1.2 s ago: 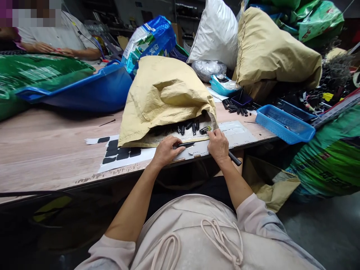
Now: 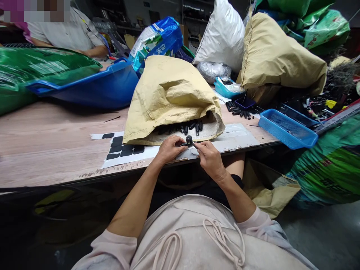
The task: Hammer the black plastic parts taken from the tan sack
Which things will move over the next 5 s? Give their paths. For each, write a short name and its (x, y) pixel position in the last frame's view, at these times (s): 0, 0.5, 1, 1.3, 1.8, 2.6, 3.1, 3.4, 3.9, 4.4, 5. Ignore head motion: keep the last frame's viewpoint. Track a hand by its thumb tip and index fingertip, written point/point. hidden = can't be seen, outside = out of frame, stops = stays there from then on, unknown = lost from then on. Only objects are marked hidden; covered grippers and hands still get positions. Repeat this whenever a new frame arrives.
small mallet with black grip: (200, 151) (220, 147) (220, 147) (220, 147) (220, 148) (220, 149) (220, 148) (220, 148) (219, 147) (221, 148) (219, 145)
black plastic part: hidden hidden hidden hidden hidden hidden hidden (199, 125) (184, 144) (183, 146) (181, 146)
left hand: (186, 147)/(185, 145) (186, 147)/(184, 145) (186, 147)/(184, 145) (186, 147)/(184, 145) (186, 148)/(184, 146) (185, 181)/(187, 178) (202, 141)/(200, 144) (199, 130)/(195, 129) (185, 146)/(181, 145) (183, 149)/(182, 147) (183, 149)/(182, 147)
right hand: (200, 148)/(192, 143) (214, 139)/(208, 137) stops

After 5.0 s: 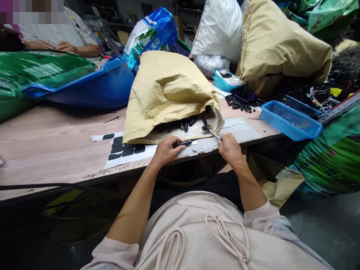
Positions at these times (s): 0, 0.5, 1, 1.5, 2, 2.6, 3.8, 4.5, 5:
small mallet with black grip: (220, 140) (199, 151) (200, 153) (218, 142) (217, 141) (216, 141) (202, 148) (202, 152) (218, 142)
black plastic part: hidden hidden hidden (186, 125) (186, 125) (186, 125) (186, 142) stops
left hand: (184, 146)/(183, 143) (184, 145)/(185, 143) (184, 145)/(184, 142) (187, 149)/(187, 146) (188, 176)/(191, 172) (190, 127)/(185, 127) (185, 145)/(185, 142) stops
right hand: (220, 141)/(218, 141) (201, 156)/(192, 144) (203, 154)/(194, 144) (217, 141)/(211, 134) (216, 142)/(211, 134) (216, 142)/(211, 134) (205, 150)/(196, 143) (206, 154)/(197, 146) (218, 142)/(210, 136)

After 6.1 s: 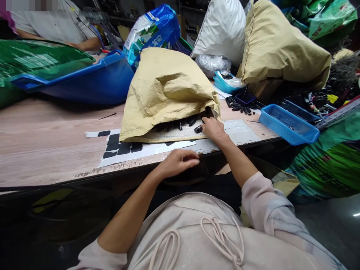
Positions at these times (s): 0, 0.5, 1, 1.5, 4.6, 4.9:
small mallet with black grip: (206, 134) (214, 140) (215, 141) (206, 146) (218, 144) (217, 145)
black plastic part: (192, 121) (193, 120) (185, 144) (184, 143) hidden hidden
black plastic part: hidden (204, 121) (204, 121) (204, 121) (203, 118) (194, 132)
left hand: (197, 161)/(198, 160) (194, 124)/(191, 123) (183, 146)/(182, 144) (182, 145)/(182, 142) (205, 121)/(202, 118) (190, 137)/(187, 135)
right hand: (203, 124)/(202, 122) (213, 139)/(210, 137) (212, 140)/(212, 139) (207, 147)/(202, 145) (216, 144)/(210, 137) (215, 144)/(209, 137)

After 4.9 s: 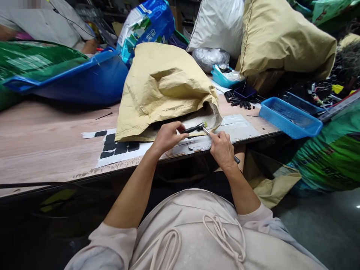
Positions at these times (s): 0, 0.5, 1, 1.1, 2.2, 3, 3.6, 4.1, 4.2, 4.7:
small mallet with black grip: (216, 142) (214, 138) (195, 147) (195, 149) (215, 139) (214, 139) (214, 140) (215, 140) (215, 139) (199, 146)
black plastic part: (192, 129) (183, 140) (180, 140) (177, 141) (182, 141) hidden hidden hidden hidden hidden
black plastic part: hidden (177, 123) (177, 123) (177, 123) (177, 123) (177, 123) (178, 122) (181, 140) stops
left hand: (187, 134)/(185, 132) (181, 143)/(180, 141) (181, 143)/(178, 142) (181, 143)/(177, 143) (181, 144)/(180, 142) (196, 171)/(196, 172) (177, 128)/(176, 126) (182, 144)/(180, 139) stops
right hand: (214, 141)/(208, 134) (214, 140)/(207, 132) (199, 150)/(189, 142) (198, 151)/(188, 144) (214, 139)/(208, 132) (212, 139)/(207, 132) (211, 140)/(206, 133) (212, 138)/(209, 132) (213, 137)/(209, 131) (200, 147)/(191, 140)

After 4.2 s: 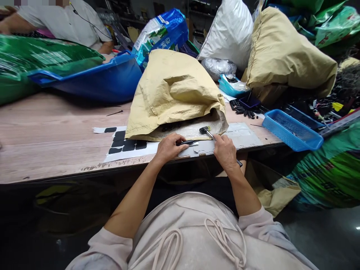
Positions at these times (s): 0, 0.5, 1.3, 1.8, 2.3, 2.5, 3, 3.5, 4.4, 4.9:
small mallet with black grip: (219, 145) (204, 150) (214, 140) (218, 138) (217, 139) (217, 139) (216, 139) (216, 139) (200, 152) (208, 146)
black plastic part: (186, 143) (186, 143) (186, 142) (201, 172) hidden hidden hidden hidden hidden hidden
black plastic part: hidden hidden hidden hidden hidden hidden (167, 127) (186, 143) (181, 143) (187, 142)
left hand: (187, 145)/(186, 142) (186, 144)/(187, 142) (186, 145)/(186, 142) (200, 174)/(202, 169) (187, 182)/(189, 178) (197, 169)/(197, 172) (167, 131)/(165, 131) (184, 146)/(184, 144) stops
right hand: (217, 143)/(213, 136) (205, 151)/(197, 143) (214, 141)/(208, 134) (215, 136)/(211, 132) (215, 137)/(211, 132) (215, 137)/(210, 132) (214, 136)/(210, 132) (215, 136)/(211, 132) (204, 152)/(195, 146) (210, 146)/(202, 140)

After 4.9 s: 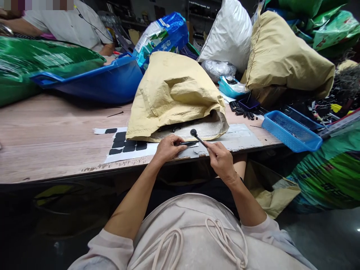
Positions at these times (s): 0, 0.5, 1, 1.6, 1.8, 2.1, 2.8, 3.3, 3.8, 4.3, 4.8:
small mallet with black grip: (208, 147) (216, 137) (216, 137) (215, 137) (216, 138) (216, 138) (215, 139) (215, 137) (207, 140) (200, 145) (212, 137)
black plastic part: (187, 143) (187, 145) (200, 173) hidden hidden hidden hidden hidden hidden hidden hidden
black plastic part: hidden hidden hidden hidden hidden hidden (169, 131) (186, 137) stops
left hand: (185, 147)/(184, 145) (186, 148)/(184, 147) (194, 173)/(195, 169) (185, 176)/(186, 174) (191, 182)/(192, 181) (182, 141)/(183, 143) (168, 134)/(166, 132) (187, 140)/(187, 138) stops
right hand: (209, 148)/(202, 141) (214, 134)/(210, 131) (213, 135)/(210, 132) (213, 135)/(209, 132) (213, 135)/(209, 132) (213, 135)/(209, 132) (212, 136)/(209, 133) (210, 135)/(211, 132) (207, 139)/(203, 136) (201, 146)/(194, 136) (210, 135)/(205, 128)

